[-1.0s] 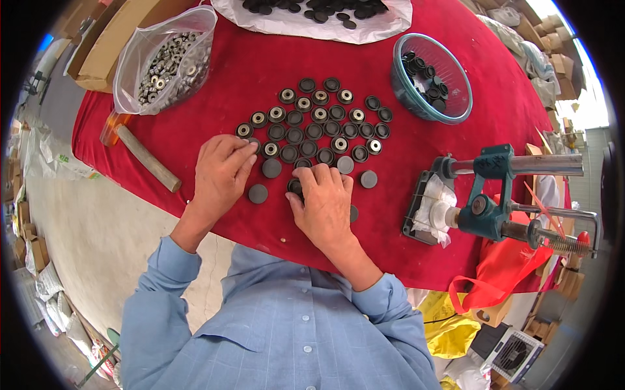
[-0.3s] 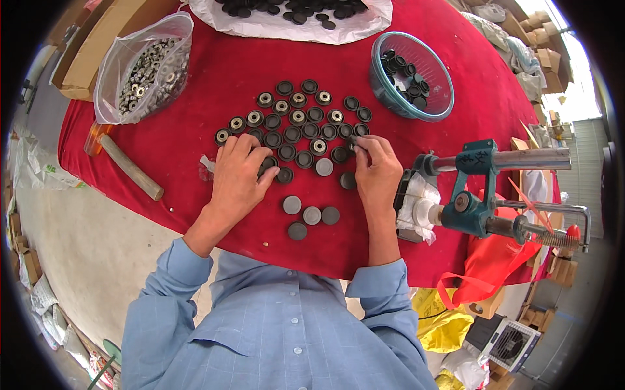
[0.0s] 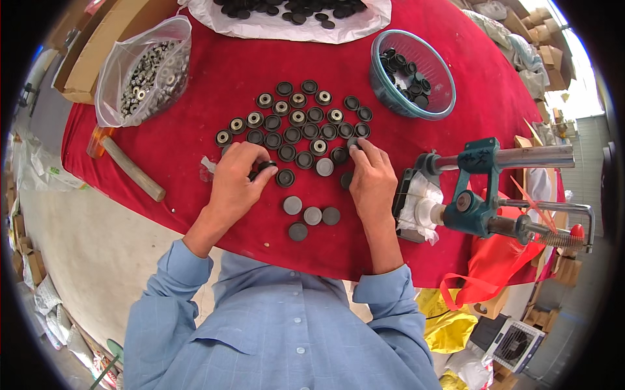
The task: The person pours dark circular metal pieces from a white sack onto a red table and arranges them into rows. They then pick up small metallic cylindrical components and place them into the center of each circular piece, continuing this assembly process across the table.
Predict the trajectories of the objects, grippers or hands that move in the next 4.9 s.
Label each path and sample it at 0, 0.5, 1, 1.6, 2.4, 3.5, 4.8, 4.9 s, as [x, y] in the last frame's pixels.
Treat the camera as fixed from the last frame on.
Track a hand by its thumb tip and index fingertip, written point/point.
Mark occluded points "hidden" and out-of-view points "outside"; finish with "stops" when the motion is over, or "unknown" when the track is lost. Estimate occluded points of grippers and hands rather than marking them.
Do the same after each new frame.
dark round metal cap: [265, 168] [233, 154] [251, 152] [250, 153] stops
dark round metal cap: [339, 154] [339, 154] [341, 154] [329, 145] [319, 144] hidden hidden hidden
dark round metal cap: [284, 177] [284, 177] [284, 177] [284, 177] [287, 179] [228, 138] stops
dark round metal cap: [272, 140] [272, 140] [272, 140] [272, 140] [272, 140] [273, 142] [257, 120] [256, 120]
left hand: [271, 171]/[264, 158] [231, 151]/[232, 140] [250, 176]/[254, 159] [246, 184]/[254, 161] [288, 186]/[289, 171] [220, 156]/[227, 136] [221, 155]/[231, 135] [225, 152]/[231, 134]
right hand: [360, 159]/[356, 146] [359, 162]/[356, 145] [341, 163]/[339, 148] [327, 148]/[331, 141] [326, 168]/[320, 150] [275, 153]/[279, 133] [282, 137]/[269, 119] [288, 129]/[277, 111]

